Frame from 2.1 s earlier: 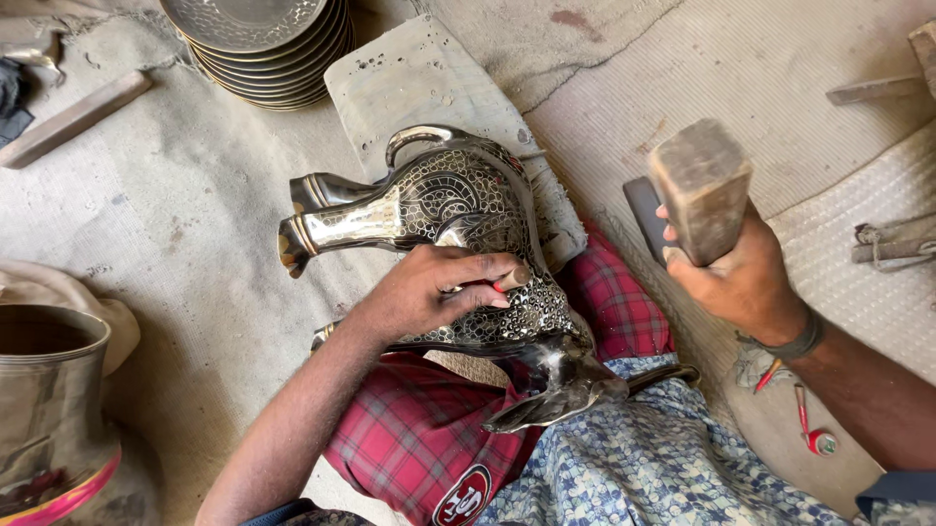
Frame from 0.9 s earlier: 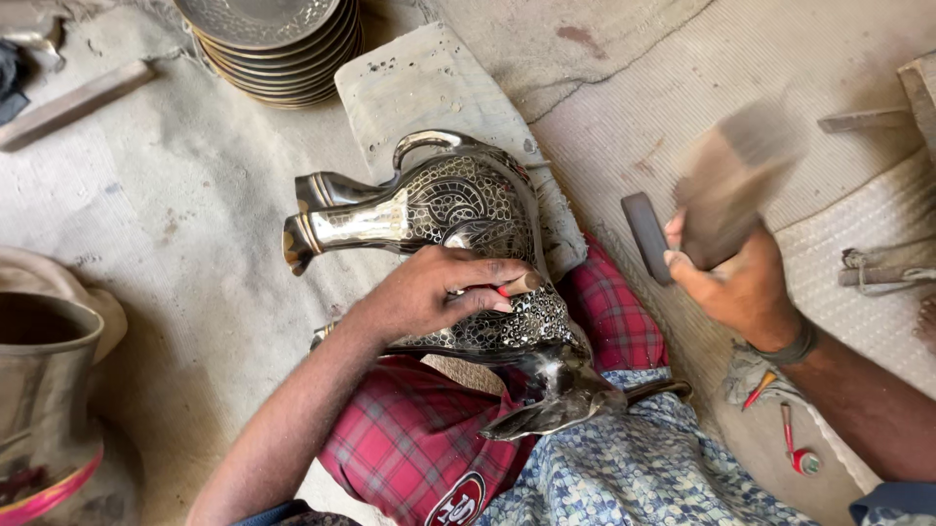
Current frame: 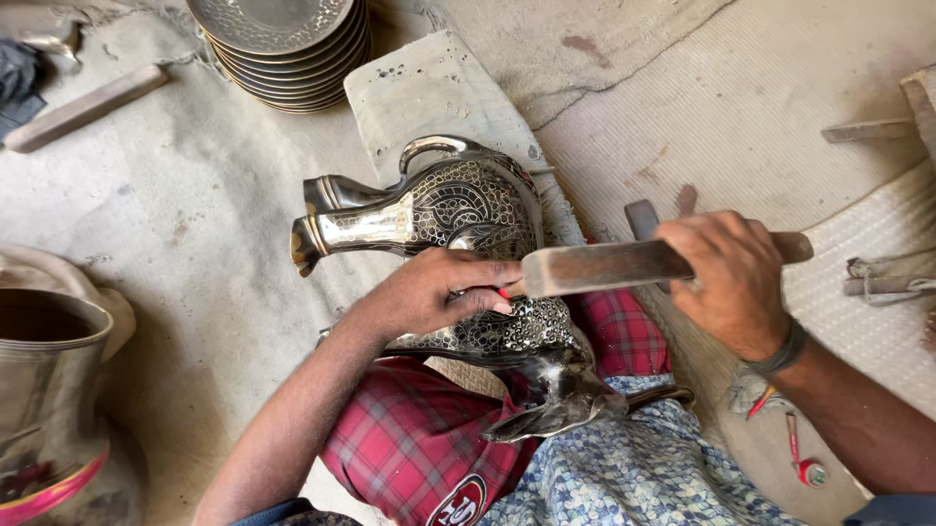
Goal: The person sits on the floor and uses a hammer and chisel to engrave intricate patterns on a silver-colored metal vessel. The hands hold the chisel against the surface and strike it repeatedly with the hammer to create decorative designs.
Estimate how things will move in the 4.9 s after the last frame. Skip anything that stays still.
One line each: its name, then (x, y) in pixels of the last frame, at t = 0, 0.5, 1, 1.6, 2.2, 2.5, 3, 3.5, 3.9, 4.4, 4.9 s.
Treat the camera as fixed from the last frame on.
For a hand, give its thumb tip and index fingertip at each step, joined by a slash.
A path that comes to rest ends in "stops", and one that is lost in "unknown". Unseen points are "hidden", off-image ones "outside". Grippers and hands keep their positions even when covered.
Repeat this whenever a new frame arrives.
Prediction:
wooden mallet bar: (658, 260) (570, 292) (604, 273) (592, 267) (593, 274) (604, 257) (588, 275) (588, 281) (589, 274) (597, 257) (593, 264)
small red chisel: (507, 291) (509, 266) (520, 278) (516, 277) (514, 285) (518, 283) (515, 284) (508, 292) (518, 284) (518, 280) (505, 288)
left hand: (499, 305)/(530, 270) (519, 292)/(522, 254) (515, 304)/(525, 255) (513, 299)/(523, 257) (511, 307)/(525, 269) (508, 303)/(523, 265) (510, 310)/(528, 268) (509, 313)/(527, 290) (514, 308)/(531, 269) (512, 304)/(527, 261) (497, 311)/(519, 269)
right hand: (667, 271)/(661, 235) (576, 329)/(584, 282) (617, 330)/(629, 288) (643, 300)/(646, 249) (630, 309)/(640, 260) (630, 314)/(647, 253) (630, 318)/(630, 255) (634, 302)/(641, 264) (636, 322)/(638, 256) (643, 312)/(655, 249) (635, 317)/(640, 254)

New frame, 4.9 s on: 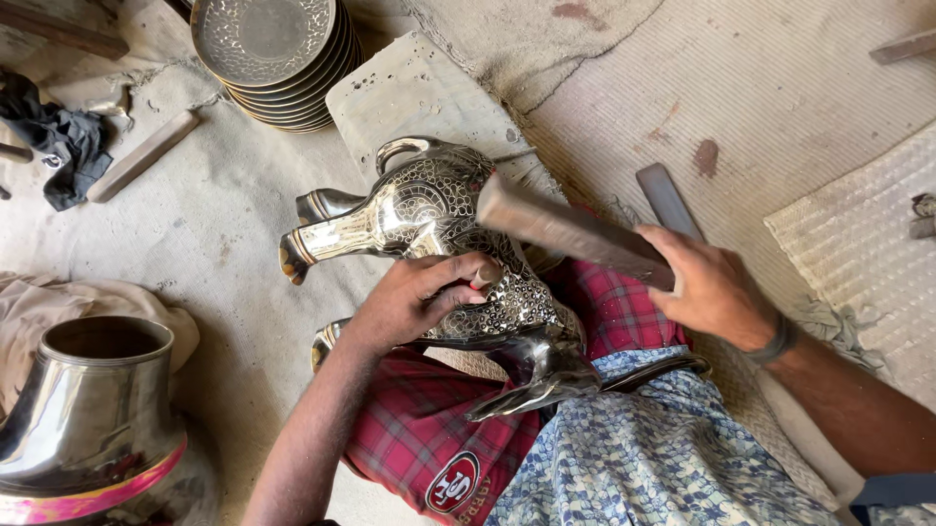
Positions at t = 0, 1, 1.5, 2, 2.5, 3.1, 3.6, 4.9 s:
wooden mallet bar: (588, 238) (581, 254) (589, 256) (586, 244) (576, 239) (590, 196) (572, 248) (637, 318)
small red chisel: (481, 279) (503, 274) (498, 278) (495, 270) (496, 269) (492, 264) (483, 270) (302, 194)
engraved metal elephant figure: (458, 251) (458, 251) (458, 251) (458, 251) (458, 251) (458, 251) (458, 251) (480, 253)
left hand: (479, 302)/(491, 258) (506, 297)/(507, 249) (500, 300)/(505, 269) (501, 293)/(495, 250) (499, 292)/(494, 251) (501, 286)/(497, 247) (484, 288)/(482, 254) (309, 193)/(292, 182)
right hand: (641, 288)/(635, 221) (634, 299)/(625, 237) (635, 281)/(639, 225) (642, 276)/(629, 223) (636, 268)/(637, 215) (625, 266)/(623, 210) (636, 275)/(629, 220) (646, 361)/(653, 311)

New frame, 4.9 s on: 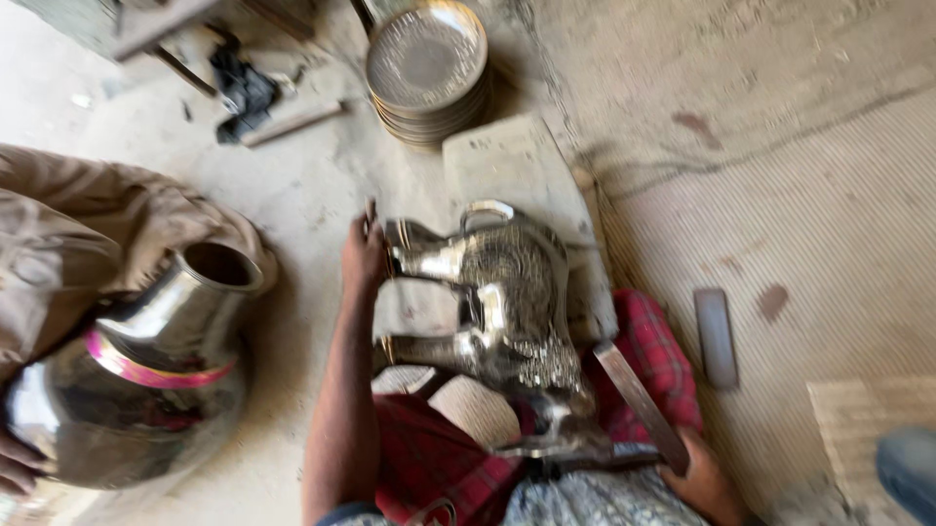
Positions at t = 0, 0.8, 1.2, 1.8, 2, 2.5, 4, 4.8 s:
wooden mallet bar: (643, 409) (644, 398) (672, 350) (616, 335) (591, 331) (565, 289) (534, 324) (581, 335)
small red chisel: (370, 219) (344, 255) (461, 358) (497, 363) (503, 368) (513, 367) (505, 363) (488, 356)
left hand: (376, 220)/(364, 208) (362, 270)/(348, 252) (479, 372)/(453, 339) (513, 377)/(491, 350) (518, 380)/(500, 351) (526, 379)/(510, 357) (517, 375)/(507, 355) (507, 366)/(486, 345)
right hand: (645, 454)/(661, 407) (651, 465)/(657, 421) (668, 422)/(679, 383) (631, 407)/(641, 346) (645, 385)/(636, 324) (606, 369)/(600, 303) (609, 363)/(591, 305) (635, 395)/(629, 328)

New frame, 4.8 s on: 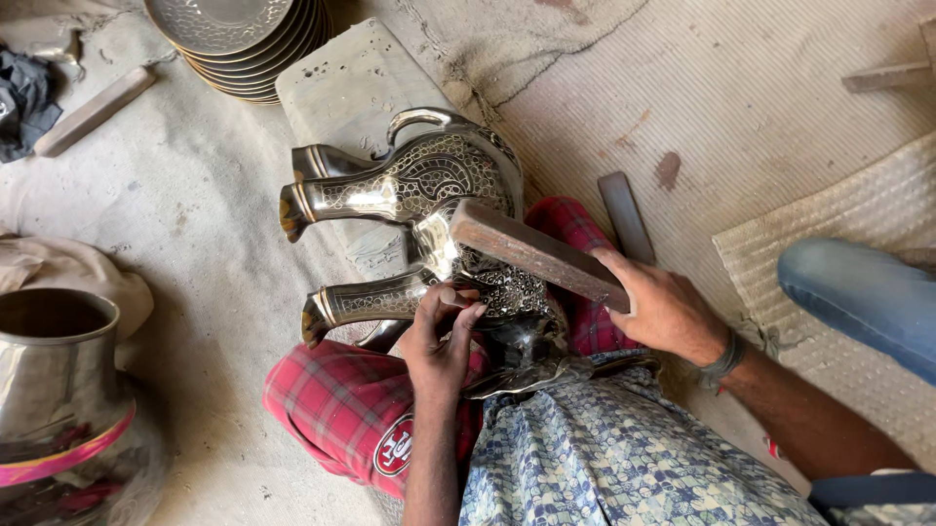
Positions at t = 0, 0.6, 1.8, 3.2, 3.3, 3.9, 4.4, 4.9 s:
wooden mallet bar: (548, 259) (496, 256) (507, 260) (534, 264) (516, 241) (542, 238) (521, 242) (542, 255)
left hand: (477, 307)/(452, 289) (482, 303)/(463, 295) (484, 304)/(469, 299) (487, 306)/(472, 294) (482, 307)/(463, 276) (482, 302)/(464, 286) (483, 302)/(459, 268) (485, 301)/(470, 285)
right hand: (608, 310)/(597, 244) (597, 275)/(555, 217) (592, 255)/(562, 226) (603, 264)/(563, 228) (593, 275)/(569, 215) (622, 278)/(594, 209) (601, 256)/(564, 216) (618, 264)/(574, 218)

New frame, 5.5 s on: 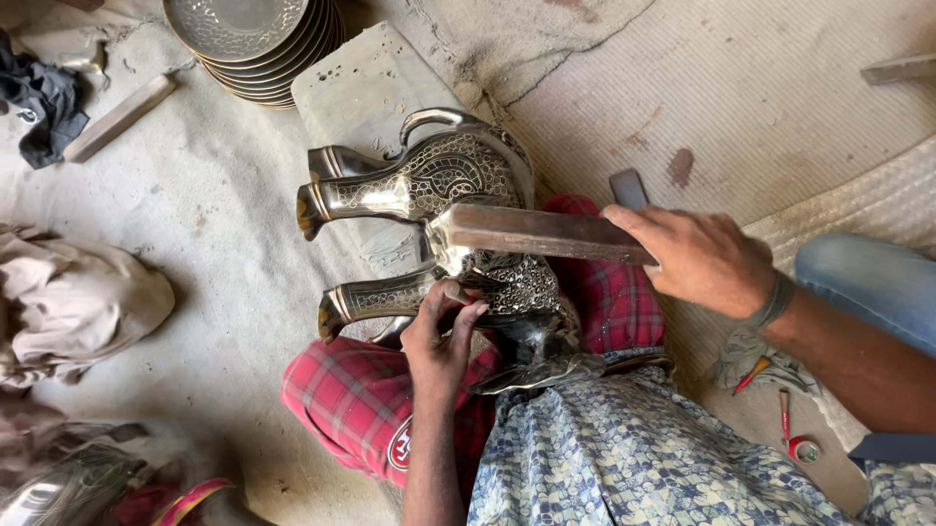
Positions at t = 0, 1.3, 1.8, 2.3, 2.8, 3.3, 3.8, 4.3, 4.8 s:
wooden mallet bar: (563, 235) (523, 245) (563, 231) (534, 227) (537, 243) (532, 257) (519, 219) (511, 234) (526, 261)
left hand: (480, 305)/(457, 286) (479, 311)/(457, 286) (476, 308)/(457, 281) (476, 308)/(458, 277) (477, 314)/(460, 282) (474, 311)/(461, 296) (470, 313)/(453, 277) (470, 312)/(454, 272) (459, 311)/(451, 289)
right hand: (645, 261)/(605, 206) (602, 261)/(570, 213) (651, 258)/(609, 200) (608, 269)/(576, 211) (616, 270)/(579, 216) (610, 255)/(569, 216) (582, 263)/(553, 210) (573, 261)/(548, 220) (610, 288)/(574, 231)

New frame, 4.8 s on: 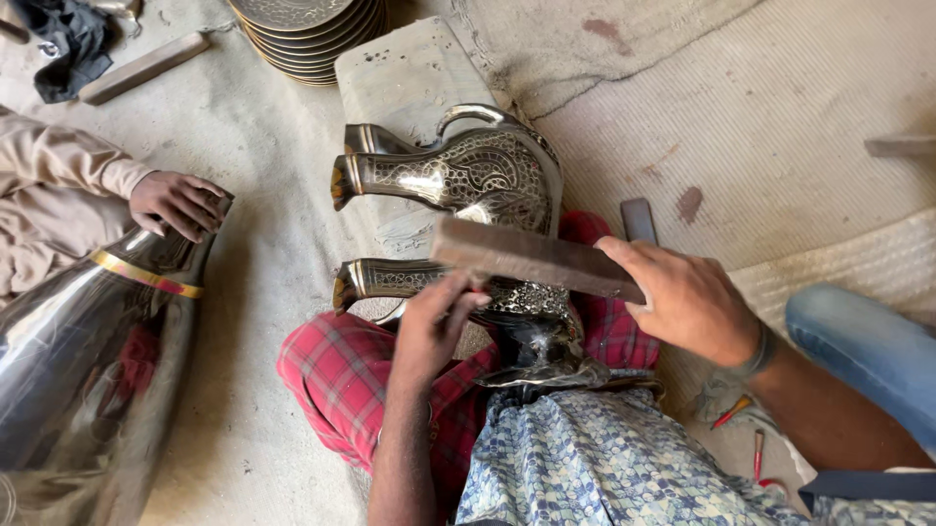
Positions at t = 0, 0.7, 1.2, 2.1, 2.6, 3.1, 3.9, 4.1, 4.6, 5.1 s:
wooden mallet bar: (553, 263) (624, 255) (583, 279) (613, 281) (623, 256) (598, 272) (588, 276) (625, 264) (584, 284) (603, 278)
small red chisel: (477, 283) (389, 314) (476, 259) (542, 284) (546, 284) stops
left hand: (481, 301)/(477, 278) (409, 324)/(372, 297) (492, 276)/(471, 232) (536, 304)/(558, 269) (535, 302)/(558, 271) (540, 305)/(568, 270) (532, 304)/(556, 282) (537, 306)/(564, 280) (537, 304)/(569, 270) (532, 305)/(563, 278)
right hand: (630, 301)/(608, 240) (605, 320)/(621, 290) (586, 345)/(605, 287) (610, 344)/(625, 308) (611, 332)/(624, 310) (626, 334)/(641, 292) (620, 347)/(633, 309) (618, 335)/(629, 321) (617, 347)/(629, 301) (619, 348)/(634, 313)

